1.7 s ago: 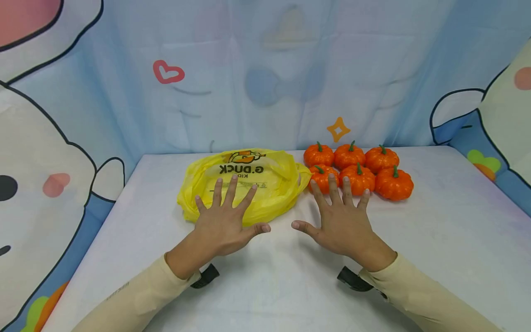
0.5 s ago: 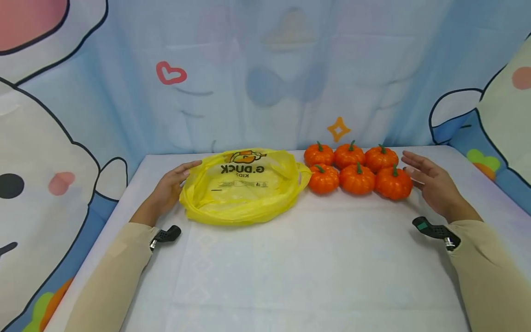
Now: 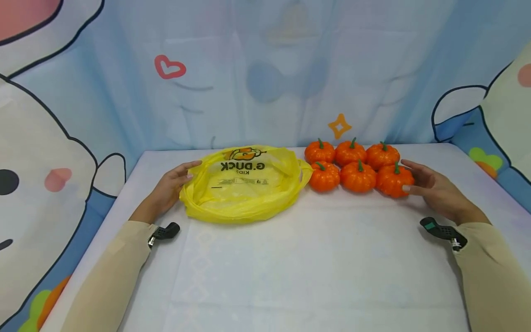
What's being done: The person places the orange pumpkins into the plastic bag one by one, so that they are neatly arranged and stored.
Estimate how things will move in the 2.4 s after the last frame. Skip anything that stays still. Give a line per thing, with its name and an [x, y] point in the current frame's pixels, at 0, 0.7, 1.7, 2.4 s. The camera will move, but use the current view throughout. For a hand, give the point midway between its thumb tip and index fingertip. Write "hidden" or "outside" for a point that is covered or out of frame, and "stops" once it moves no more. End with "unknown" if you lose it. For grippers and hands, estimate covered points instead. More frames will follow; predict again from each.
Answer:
small orange pumpkin: [395, 182] [396, 182] [407, 161] [330, 148]
right hand: [409, 172] [408, 177] [418, 158] [345, 145]

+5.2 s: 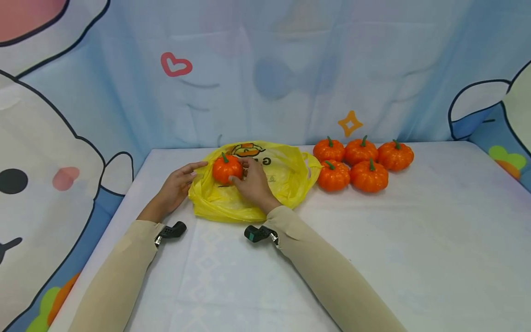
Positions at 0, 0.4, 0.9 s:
right hand: [251, 169] [253, 161] [332, 107]

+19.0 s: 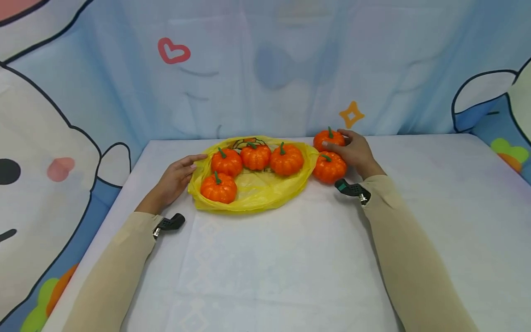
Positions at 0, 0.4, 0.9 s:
small orange pumpkin: hidden [336, 133] [323, 123]

